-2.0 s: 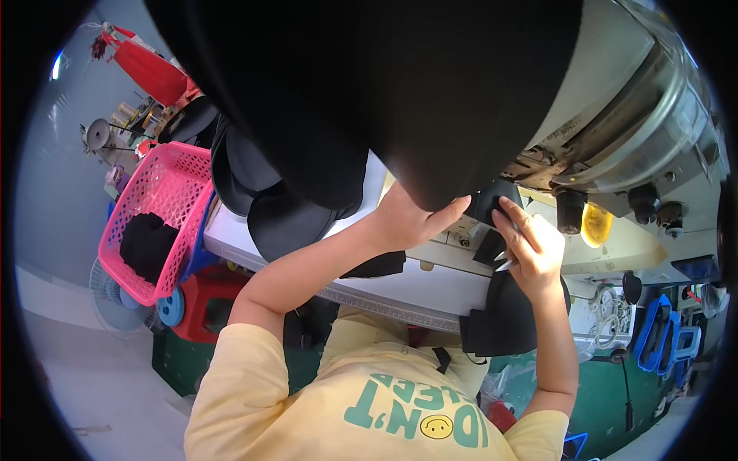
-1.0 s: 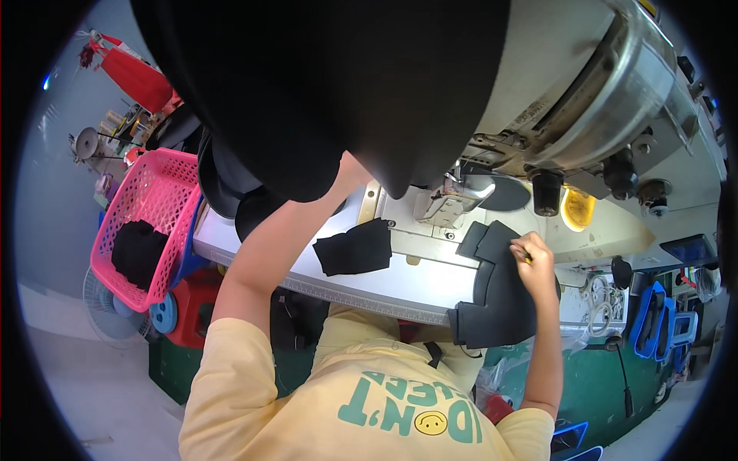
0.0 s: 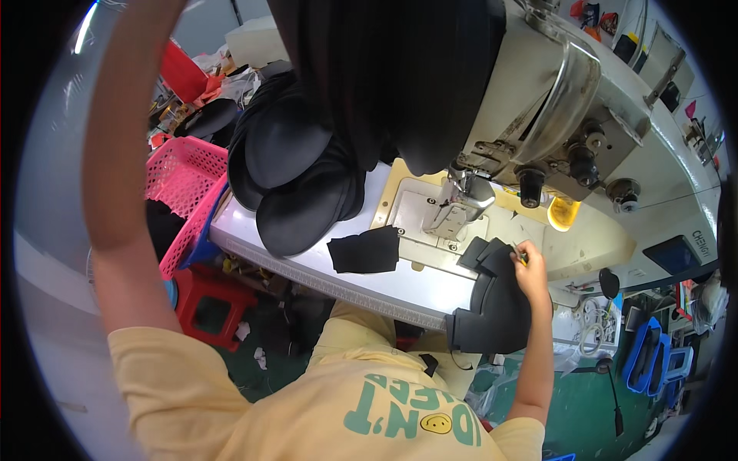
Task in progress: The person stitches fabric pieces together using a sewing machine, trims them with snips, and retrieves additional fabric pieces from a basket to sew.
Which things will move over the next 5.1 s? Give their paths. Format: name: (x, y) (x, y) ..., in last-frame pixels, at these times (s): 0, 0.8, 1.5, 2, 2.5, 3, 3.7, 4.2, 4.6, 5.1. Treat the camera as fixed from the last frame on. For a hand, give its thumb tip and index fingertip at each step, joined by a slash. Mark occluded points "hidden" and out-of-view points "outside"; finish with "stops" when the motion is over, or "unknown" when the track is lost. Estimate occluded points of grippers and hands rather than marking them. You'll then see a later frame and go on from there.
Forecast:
thread snips: (520, 256) (510, 216) (513, 217) (526, 209) (481, 259) (489, 265) (467, 281) (498, 249) (493, 234) (479, 264)
curved black fabric panel: (502, 297) (486, 254) (484, 241) (494, 239) (475, 220) (498, 207) (496, 218) (473, 239) (467, 220) (482, 210)
small black fabric patch: (364, 251) (369, 251) (409, 240) (412, 232) (448, 229) (464, 219) (443, 222) (429, 224) (440, 222) (453, 220)
left hand: outside (369, 238)/(361, 235) (429, 203)/(426, 192) (445, 194)/(443, 179) (446, 237)/(452, 212) (442, 224)/(452, 217) (427, 195)/(447, 180) (401, 201)/(412, 193) (449, 198)/(443, 186) (457, 187)/(446, 172)
right hand: (514, 258)/(520, 256) (485, 209)/(483, 202) (491, 209)/(486, 197) (507, 201)/(504, 193) (475, 232)/(487, 208) (496, 239)/(489, 218) (465, 259)/(457, 230) (497, 245)/(485, 218) (480, 231)/(484, 200) (491, 238)/(484, 211)

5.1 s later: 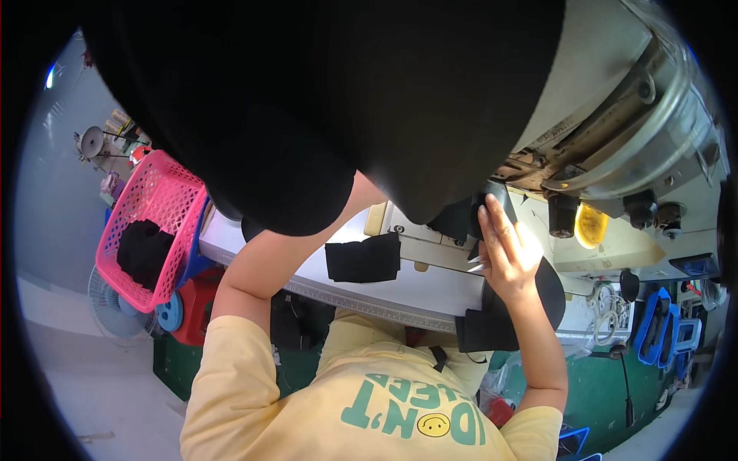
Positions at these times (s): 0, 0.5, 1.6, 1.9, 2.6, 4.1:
thread snips: (477, 264) (482, 266) (484, 275) (489, 274) (500, 229) (508, 231)
curved black fabric panel: (482, 211) (480, 205) (477, 204) (478, 203) (488, 184) hidden
small black fabric patch: (452, 220) (447, 213) (445, 206) (450, 206) hidden hidden
curved black fabric panel: (507, 317) (507, 317) (507, 317) (507, 317) (507, 317) (496, 280)
left hand: (455, 186)/(443, 171) (448, 178)/(444, 166) (435, 211)/(439, 188) (428, 217)/(438, 212) (433, 177)/(438, 168) unknown
right hand: (489, 238)/(482, 210) (489, 243)/(480, 212) (486, 248)/(480, 226) (492, 246)/(484, 224) (503, 218)/(489, 185) (507, 232)/(510, 227)

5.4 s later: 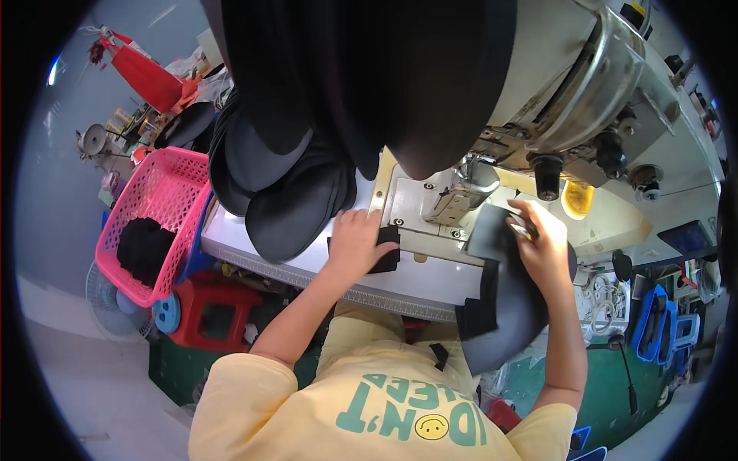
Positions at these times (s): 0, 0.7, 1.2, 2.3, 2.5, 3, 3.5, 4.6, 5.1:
thread snips: (521, 226) (515, 204) (515, 197) (472, 243) (478, 251) (485, 224) (472, 267) (527, 218) (523, 234)
curved black fabric panel: (507, 277) (483, 236) (486, 224) (481, 199) (481, 194) (473, 193) (492, 200) (491, 219) (491, 232)
small black fabric patch: (375, 250) (397, 228) (415, 227) (450, 213) (453, 208) hidden hidden hidden hidden
left hand: (392, 249)/(380, 224) (407, 207)/(406, 201) (437, 189)/(432, 186) (441, 222)/(446, 200) (433, 216)/(443, 209) (438, 197)/(449, 186) (416, 188)/(427, 176) (419, 169)/(414, 169) (423, 182)/(420, 181)
right hand: (515, 229)/(510, 204) (491, 200)/(493, 193) (491, 197)/(486, 190) (477, 222)/(476, 198) (486, 224)/(478, 207) (493, 207)/(480, 182) (472, 255)/(457, 230) (517, 215)/(504, 202) (529, 235)/(528, 221)

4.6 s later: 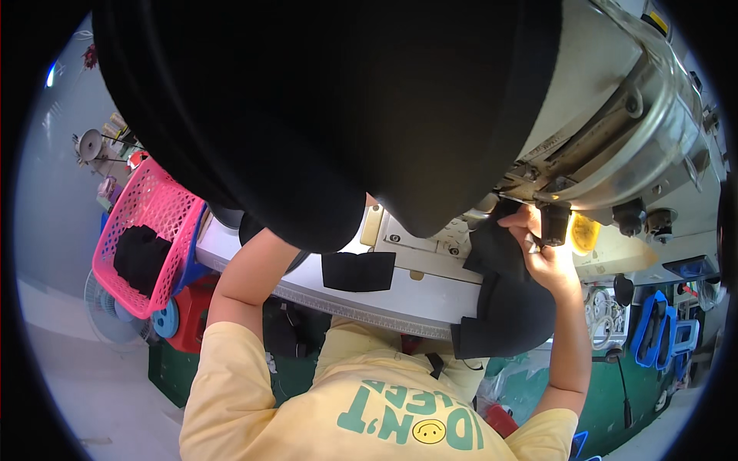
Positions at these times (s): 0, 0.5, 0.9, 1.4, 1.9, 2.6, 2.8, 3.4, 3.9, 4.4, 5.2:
thread snips: (533, 240) (528, 254) (508, 246) (477, 233) (469, 267) (490, 282) (485, 276) (478, 273) (479, 275) (487, 283) (494, 285)
curved black fabric panel: (496, 240) (495, 252) (504, 251) (472, 231) (485, 224) (478, 232) (482, 223) (479, 223) (479, 224) (481, 221) (480, 217)
small black fabric patch: hidden hidden (443, 224) (442, 245) (451, 231) (446, 232) (449, 227) (447, 225) (449, 225) (451, 224) (454, 218)
left hand: (422, 184)/(418, 182) (426, 197)/(423, 195) (424, 192)/(423, 183) (442, 216)/(429, 212) (451, 207)/(442, 189) (448, 212)/(446, 206) (443, 200)/(435, 196) (441, 194)/(440, 183) (444, 190)/(440, 180) (435, 204)/(429, 182) (434, 231)/(444, 221)
right hand: (523, 236)/(511, 223) (534, 255)/(534, 242) (539, 236)/(540, 225) (474, 230)/(476, 197) (482, 248)/(476, 219) (497, 251)/(487, 226) (494, 247)/(487, 218) (488, 246)/(486, 217) (490, 246)/(486, 217) (492, 259)/(486, 231) (492, 267)/(483, 237)

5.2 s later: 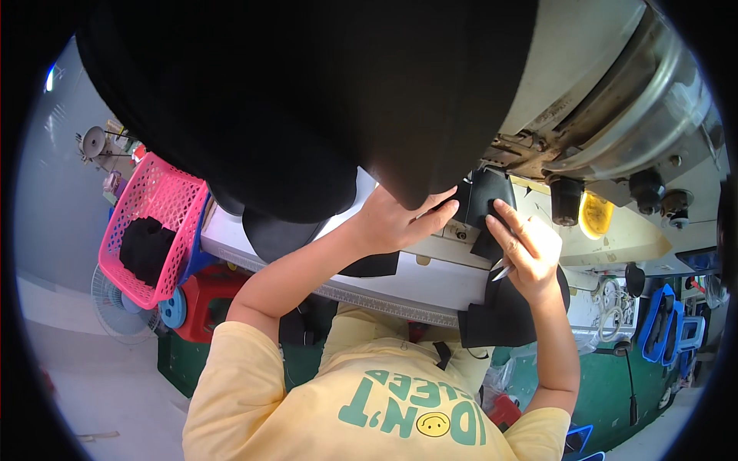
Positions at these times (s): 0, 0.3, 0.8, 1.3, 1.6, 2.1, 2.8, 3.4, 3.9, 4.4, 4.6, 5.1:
thread snips: (502, 270) (508, 241) (547, 230) (528, 240) (520, 240) (522, 240) (557, 295) (529, 219) (530, 198) (532, 198) (531, 197) (523, 224)
curved black fabric panel: (487, 199) (488, 186) (508, 202) (322, 64) (187, 17) hidden hidden hidden hidden hidden hidden hidden
curved black fabric panel: (505, 311) (505, 311) (505, 311) (511, 282) (510, 289) (508, 287) (522, 309) (496, 260) (494, 230) (496, 224) (497, 224) (488, 211)
small black fabric patch: (372, 265) (372, 265) (372, 265) (372, 265) (372, 265) (372, 265) (372, 265) (373, 255) (408, 236) (422, 223) (420, 224) (427, 220)
left hand: (439, 214)/(449, 203) (447, 193)/(457, 182) (425, 142)/(428, 135) (360, 81)/(363, 76) outside unknown
right hand: (500, 251)/(490, 219) (508, 230)/(491, 192) (542, 214)/(541, 202) (524, 243)/(527, 228) (522, 243)/(524, 231) (523, 239)/(525, 235) (557, 284)/(557, 278) (513, 220)/(516, 209) (501, 192)/(501, 184) (505, 193)/(502, 190) (506, 196)/(502, 190) (482, 222)/(501, 185)

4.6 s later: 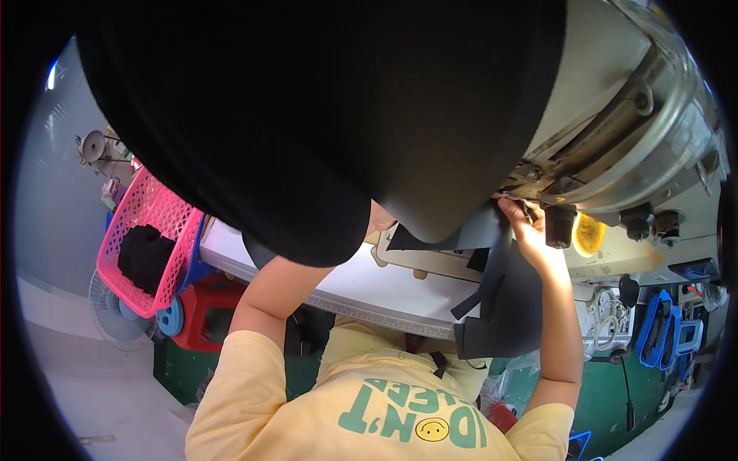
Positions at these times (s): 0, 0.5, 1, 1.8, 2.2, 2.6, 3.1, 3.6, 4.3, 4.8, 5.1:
thread snips: (526, 211) (518, 239) (472, 275) (502, 217) (445, 266) (501, 246) (487, 244) (488, 275) (474, 264) (474, 261) (484, 275)
curved black fabric panel: (492, 240) (484, 227) (495, 215) (477, 249) (504, 217) (480, 241) (466, 231) (483, 229) (474, 219) (475, 216) (478, 215)
small black fabric patch: (417, 241) (424, 236) (451, 237) (433, 232) (424, 230) (431, 234) (436, 242) (441, 249) (448, 230) stops
left hand: (443, 206)/(445, 197) (442, 210)/(441, 188) (438, 234)/(448, 231) (433, 200)/(443, 190) (413, 213)/(428, 202) (405, 209)/(410, 201) (451, 207)/(445, 187) (437, 214)/(434, 205) (440, 187)/(432, 187) (438, 187)/(428, 180) (436, 198)/(427, 176)
right hand: (501, 210)/(498, 205) (478, 237)/(497, 201) (486, 239)/(482, 225) (508, 214)/(500, 190) (457, 263)/(453, 241) (502, 240)/(493, 217) (482, 223)/(485, 207) (496, 250)/(486, 222) (487, 240)/(481, 208) (483, 246)/(480, 211) (487, 253)/(481, 229)

